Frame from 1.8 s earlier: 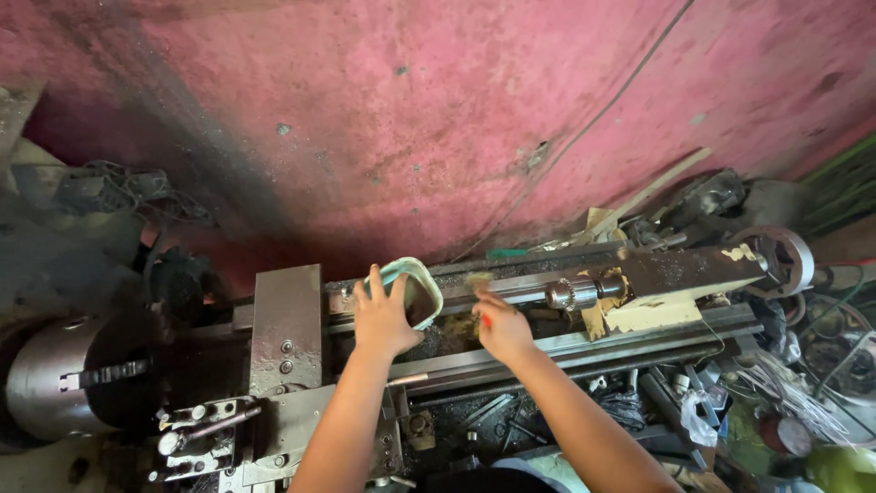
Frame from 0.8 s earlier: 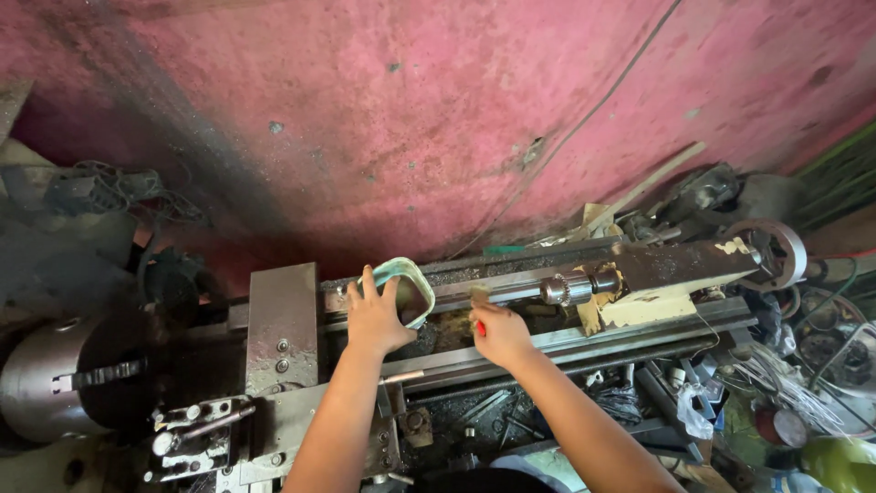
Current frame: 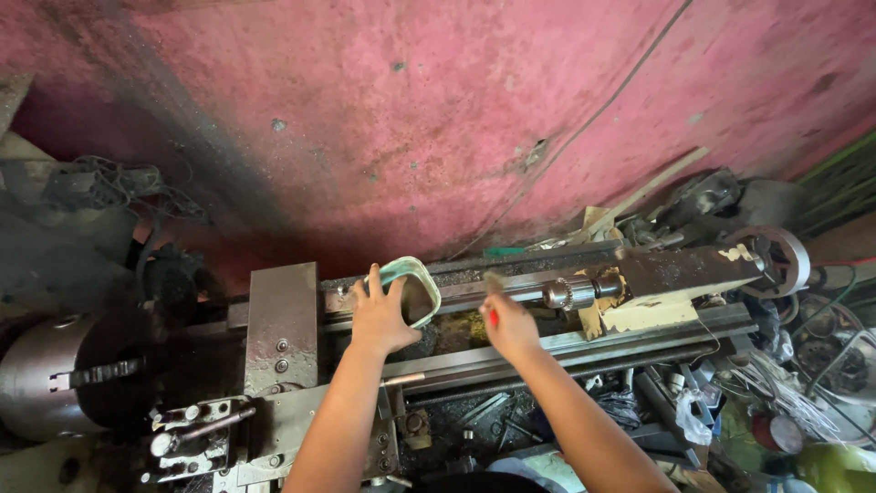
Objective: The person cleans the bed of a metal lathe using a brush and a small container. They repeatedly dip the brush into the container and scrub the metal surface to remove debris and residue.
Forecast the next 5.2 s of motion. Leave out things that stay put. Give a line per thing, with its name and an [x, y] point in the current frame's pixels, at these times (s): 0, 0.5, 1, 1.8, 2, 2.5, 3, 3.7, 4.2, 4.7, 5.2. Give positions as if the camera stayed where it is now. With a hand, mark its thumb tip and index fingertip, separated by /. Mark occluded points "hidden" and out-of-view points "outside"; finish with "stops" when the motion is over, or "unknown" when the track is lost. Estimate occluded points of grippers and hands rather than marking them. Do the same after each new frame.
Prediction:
small pale green plastic container: [408, 290] [395, 283] [364, 270] [364, 274] [366, 275] [361, 275] [355, 273] [377, 278] [391, 278] stops
red-handled paintbrush: [493, 297] [493, 298] [428, 300] [416, 315] [417, 313] [414, 316] [392, 332] [430, 310] [448, 312] [462, 296] [473, 281]
left hand: [418, 336]/[402, 282] [410, 327]/[384, 278] [392, 305]/[353, 269] [396, 309]/[355, 273] [396, 309]/[356, 274] [394, 310]/[353, 274] [384, 306]/[346, 273] [402, 318]/[371, 277] [413, 319]/[384, 278] stops
right hand: [479, 311]/[482, 306] [487, 308]/[493, 298] [421, 312]/[417, 295] [425, 324]/[410, 315] [423, 334]/[415, 330] [425, 332]/[409, 328] [397, 337]/[396, 334] [434, 317]/[421, 312] [456, 324]/[438, 311] [456, 307]/[452, 294] [466, 284]/[464, 281]

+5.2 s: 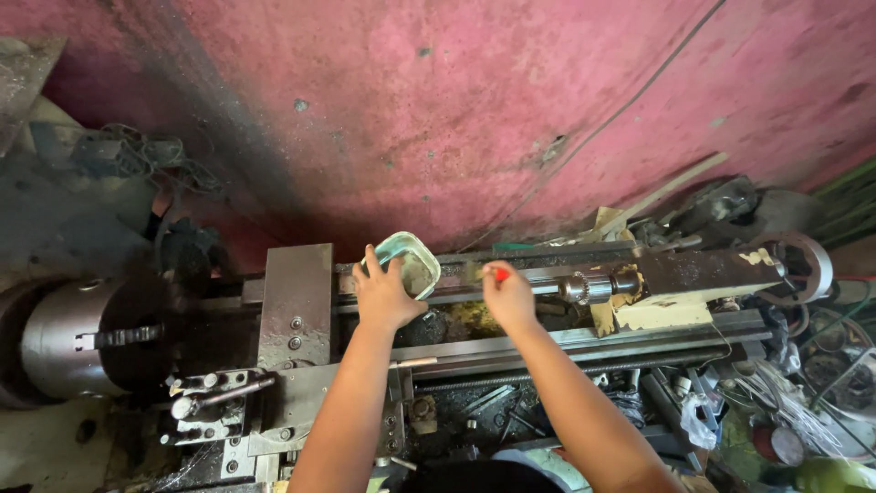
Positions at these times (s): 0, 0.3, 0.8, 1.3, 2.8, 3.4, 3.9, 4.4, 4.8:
small pale green plastic container: [407, 267] [411, 267] [392, 262] [384, 262] [401, 267] [407, 267] [408, 269] stops
red-handled paintbrush: [487, 273] [501, 273] [459, 281] [451, 285] [472, 277] [485, 277] [474, 283] [488, 281] [514, 274]
left hand: [427, 307]/[399, 266] [430, 308]/[401, 265] [417, 301]/[382, 261] [411, 297]/[375, 263] [423, 305]/[396, 267] [428, 308]/[401, 269] [428, 310]/[401, 269] stops
right hand: [480, 275]/[479, 272] [494, 274]/[498, 279] [453, 281]/[453, 282] [460, 282]/[454, 279] [465, 278]/[463, 273] [481, 284]/[474, 276] [473, 298]/[465, 284] [487, 274]/[484, 276] [515, 279]/[515, 273]

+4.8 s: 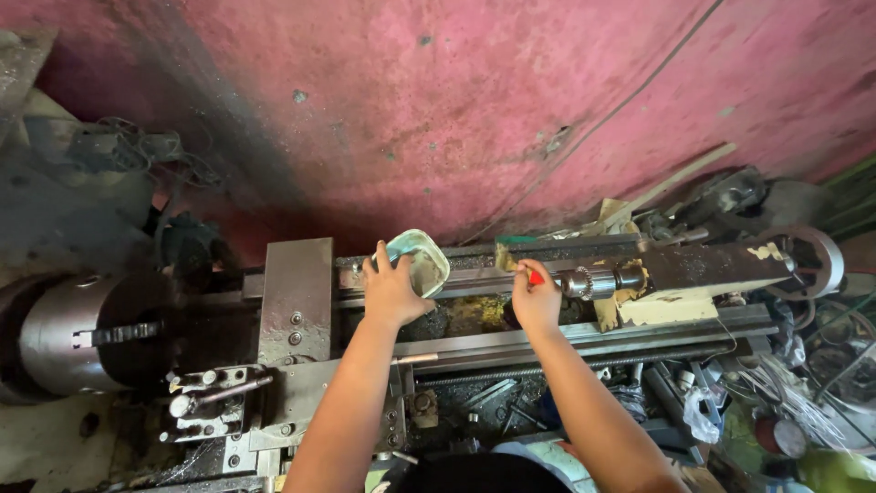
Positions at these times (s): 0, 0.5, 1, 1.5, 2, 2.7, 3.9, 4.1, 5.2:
red-handled paintbrush: [517, 267] [494, 271] [558, 271] [494, 282] [479, 269] [485, 271] [466, 290] [475, 293] [497, 278]
right hand: [518, 272]/[519, 266] [503, 273]/[502, 268] [568, 283]/[576, 278] [504, 285]/[500, 278] [485, 269]/[485, 264] [491, 294]/[478, 275] [477, 307]/[459, 293] [491, 314]/[470, 302] [508, 277]/[500, 270]

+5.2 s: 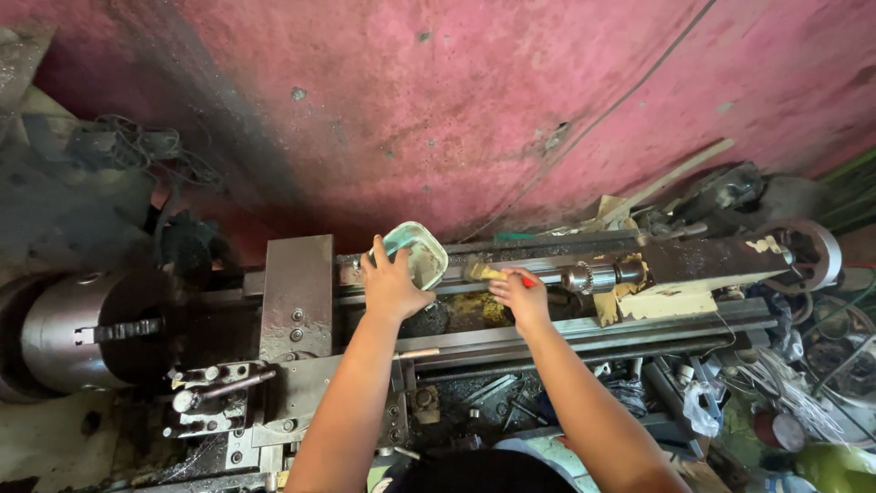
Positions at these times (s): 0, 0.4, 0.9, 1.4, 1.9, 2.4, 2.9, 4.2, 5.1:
small pale green plastic container: [413, 256] [412, 256] [411, 259] [409, 257] [412, 259] [415, 260] [412, 263] [365, 266] [373, 270]
red-handled paintbrush: [497, 275] [503, 278] [490, 269] [486, 282] [473, 287] [502, 272] [505, 276] [470, 277] [453, 280]
left hand: [434, 297]/[407, 258] [434, 296]/[407, 257] [432, 299]/[405, 260] [433, 296]/[405, 256] [432, 298]/[405, 260] [434, 299]/[406, 259] [432, 303]/[406, 261] [389, 308]/[359, 264] [393, 312]/[364, 271]
right hand: [508, 274]/[500, 268] [508, 278]/[508, 273] [494, 269]/[496, 266] [483, 297]/[479, 286] [477, 301]/[469, 289] [505, 282]/[503, 272] [506, 276]/[505, 274] [475, 283]/[476, 273] [449, 280]/[447, 273]

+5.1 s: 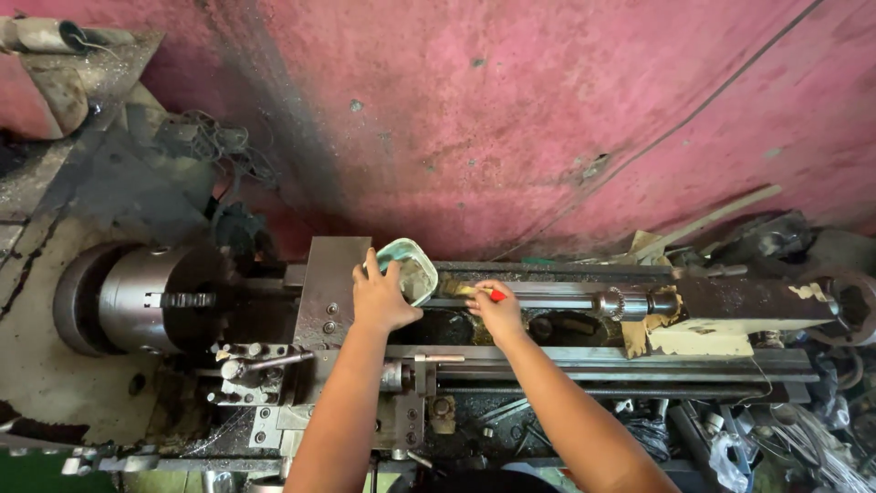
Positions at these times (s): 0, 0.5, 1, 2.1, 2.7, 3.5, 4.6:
small pale green plastic container: [405, 273] [412, 275] [420, 274] stops
red-handled paintbrush: [480, 292] [488, 284] [493, 287] [509, 277] [506, 297] [469, 294] [507, 284]
left hand: [421, 315]/[396, 273] [430, 316]/[402, 273] [438, 316]/[413, 272] [441, 317]/[422, 270] [432, 325]/[424, 259] [434, 326]/[421, 259] [431, 320]/[413, 257]
right hand: [476, 291]/[475, 285] [482, 283]/[482, 278] [487, 291]/[483, 285] [512, 294]/[505, 280] [515, 315]/[500, 298] [473, 303]/[468, 293] [513, 290]/[510, 284]

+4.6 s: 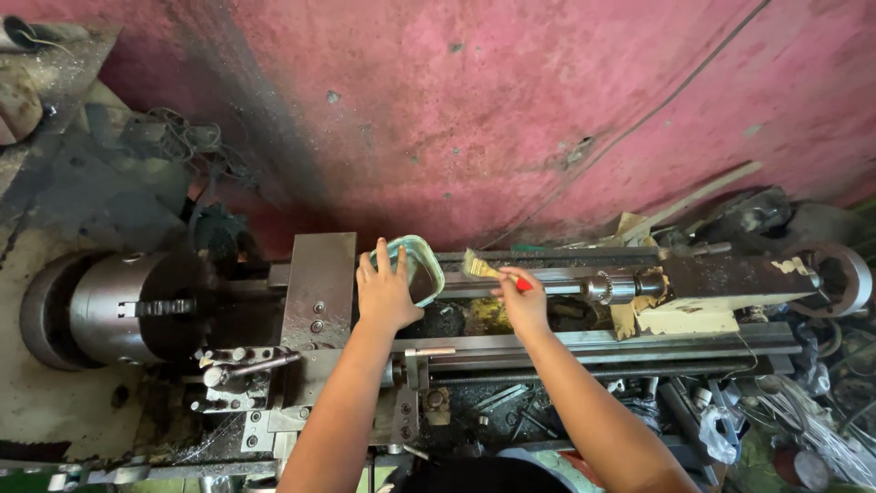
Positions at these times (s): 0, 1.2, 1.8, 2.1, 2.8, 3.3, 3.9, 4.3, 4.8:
small pale green plastic container: [411, 271] [405, 265] [404, 263] [402, 264] [408, 264] [413, 264] [421, 265] [422, 267] [432, 268]
red-handled paintbrush: [495, 274] [487, 301] [489, 295] [494, 279] [473, 271] [482, 268] [486, 269] [533, 272] [552, 281]
left hand: [420, 315]/[399, 252] [419, 308]/[392, 252] [419, 307]/[391, 250] [419, 308]/[390, 251] [424, 308]/[397, 251] [428, 310]/[400, 253] [435, 310]/[410, 253] [437, 313]/[410, 255] [449, 313]/[421, 257]
right hand: [502, 280]/[499, 274] [497, 320]/[480, 306] [486, 314]/[479, 311] [494, 292]/[490, 282] [471, 270]/[466, 268] [478, 269]/[474, 266] [479, 274]/[474, 270] [534, 274]/[532, 270] [546, 294]/[549, 282]

